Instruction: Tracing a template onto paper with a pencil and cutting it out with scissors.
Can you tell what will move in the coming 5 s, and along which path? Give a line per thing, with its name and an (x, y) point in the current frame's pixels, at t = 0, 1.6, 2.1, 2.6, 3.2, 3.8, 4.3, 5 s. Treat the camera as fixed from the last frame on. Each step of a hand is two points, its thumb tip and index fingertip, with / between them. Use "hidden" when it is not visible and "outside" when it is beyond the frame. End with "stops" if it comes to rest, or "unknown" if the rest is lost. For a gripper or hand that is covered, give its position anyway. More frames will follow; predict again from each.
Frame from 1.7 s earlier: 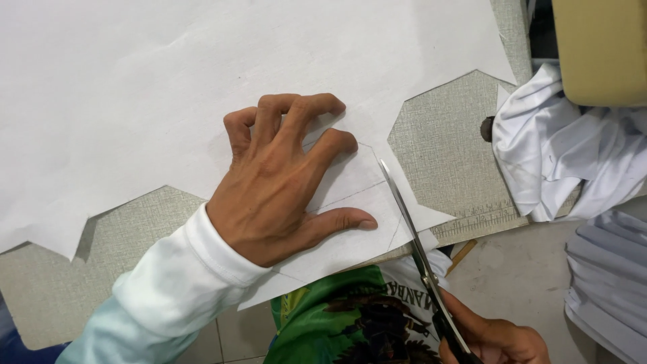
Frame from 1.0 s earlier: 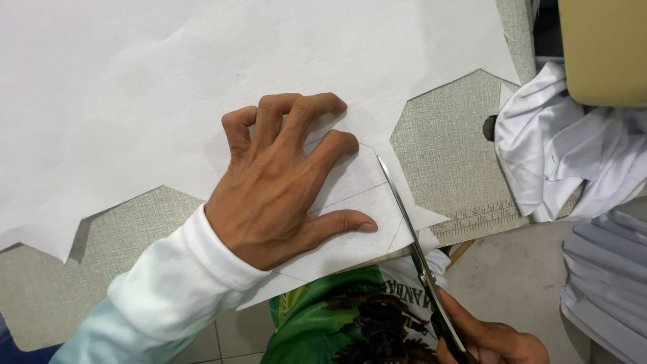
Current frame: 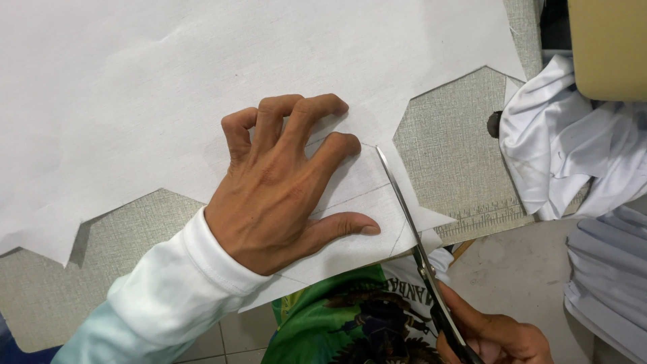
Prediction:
large white paper sheet: (245, 101) (217, 83) (203, 109) (202, 121) (203, 132) stops
left hand: (381, 234)/(344, 159) (326, 258)/(299, 186) (354, 316)/(298, 217) (336, 324)/(294, 245) (335, 304)/(321, 240) (340, 322)/(330, 242) (338, 321)/(330, 242) (334, 318)/(329, 242)

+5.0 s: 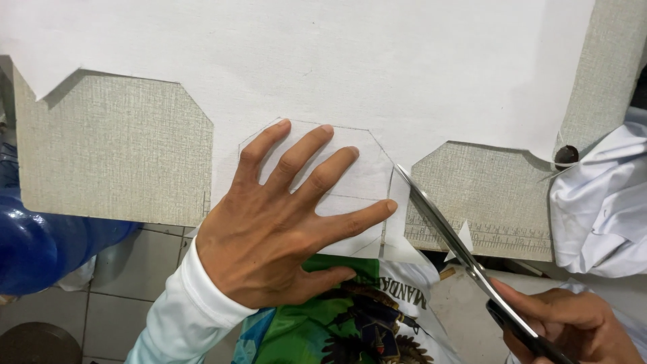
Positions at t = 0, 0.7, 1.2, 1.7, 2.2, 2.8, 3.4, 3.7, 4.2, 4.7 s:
large black-handled scissors: (475, 271) (472, 264) (472, 264) (471, 261) (469, 256) (471, 258) (464, 249) (463, 249) (461, 245) (460, 245)
right hand: (542, 354)/(530, 326) (521, 357)/(492, 275) (520, 356)/(495, 290) (520, 351)/(487, 273) (514, 351)/(484, 266) (512, 351)/(489, 262) (510, 345)/(486, 255) (504, 344)/(482, 255) (497, 334)/(476, 247) (498, 336)/(475, 249)

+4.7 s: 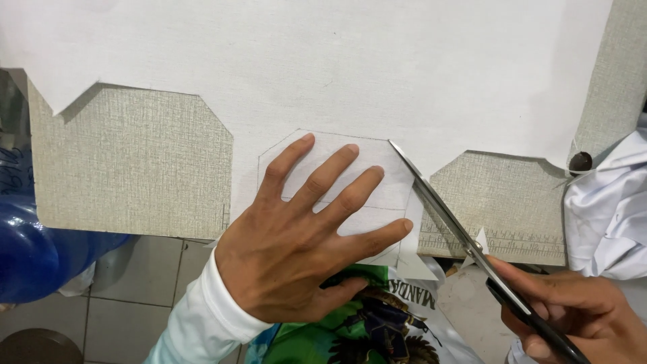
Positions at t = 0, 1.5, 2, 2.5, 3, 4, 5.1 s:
large black-handled scissors: (475, 251) (522, 273) (533, 275) (509, 304) (542, 337) (524, 328) (513, 281)
large white paper sheet: (317, 63) (345, 23) (227, 18) (235, 48) (295, 65) (336, 59) (360, 64)
left hand: (366, 290)/(404, 223) (352, 162)/(389, 62) (426, 132)/(399, 17) (435, 169)/(377, 86) (471, 238)/(520, 181) (476, 254)/(516, 172) (470, 248)/(513, 173)
right hand: (517, 343)/(490, 255) (529, 357)/(529, 282) outside/(541, 286) outside/(521, 310) outside outside/(531, 331) (573, 360)/(522, 290)

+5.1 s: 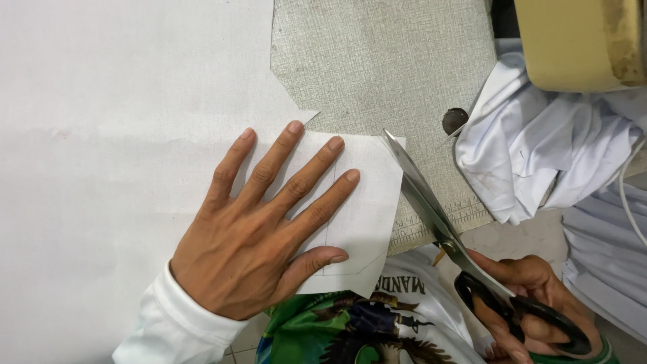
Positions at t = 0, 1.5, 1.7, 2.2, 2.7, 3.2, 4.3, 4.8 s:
large black-handled scissors: (455, 249) (450, 241) (450, 241) (455, 242) (455, 241) (457, 242) (474, 217) (463, 226)
large white paper sheet: (126, 162) (126, 162) (126, 162) (126, 162) (126, 162) (126, 162) (64, 201) (84, 215)
left hand: (351, 260)/(358, 174) (352, 257)/(358, 172) (352, 256)/(358, 171) (353, 255)/(358, 170) (354, 256)/(358, 170) (355, 256)/(358, 170) (328, 238)/(345, 143) (265, 74)/outside
right hand: (525, 314)/(469, 253) (477, 334)/(461, 250) (481, 335)/(461, 251) (498, 279)/(460, 262) (490, 338)/(470, 250) (493, 337)/(474, 251) (495, 308)/(491, 224) (485, 317)/(479, 234)

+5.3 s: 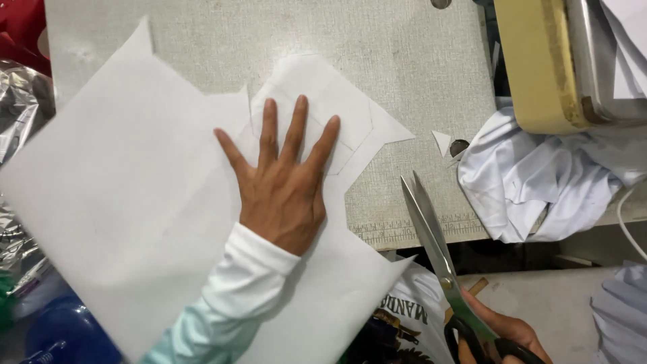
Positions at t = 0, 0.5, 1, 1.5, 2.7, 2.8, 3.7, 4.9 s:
large black-handled scissors: (448, 283) (440, 289) (424, 262) (440, 268) (409, 262) (408, 261) (419, 284) (406, 266)
large white paper sheet: (182, 212) (189, 228) (188, 202) stops
left hand: (301, 172)/(336, 116) (352, 200)/(335, 131) (356, 190)/(336, 127) (352, 173)/(340, 126) (351, 168)/(349, 119) stops
right hand: (481, 344)/(459, 286) (478, 348)/(451, 295) (481, 324)/(436, 269) (507, 317)/(449, 269) (413, 316)/(422, 271) (438, 301)/(422, 270) (491, 332)/(435, 305) (461, 309)/(418, 280)

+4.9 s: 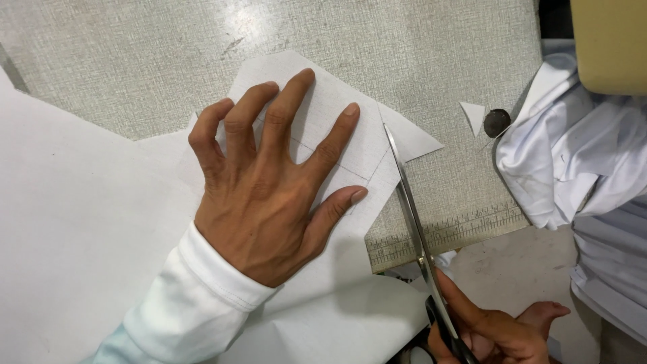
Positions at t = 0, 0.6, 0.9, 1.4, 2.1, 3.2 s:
large black-handled scissors: (426, 263) (422, 255) (421, 253) (421, 252) (420, 245) (447, 212)
larger pointed paper scrap: hidden hidden hidden hidden (410, 139) (461, 115)
left hand: (364, 187)/(350, 114) (365, 188)/(351, 114) (365, 188)/(350, 114) (366, 189)/(352, 114) (365, 187)/(351, 114) (314, 172)/(316, 103)
right hand: (502, 316)/(440, 275) (527, 305)/(436, 266) (513, 304)/(436, 267) (430, 348)/(435, 264) (442, 344)/(434, 262) (461, 313)/(463, 224)

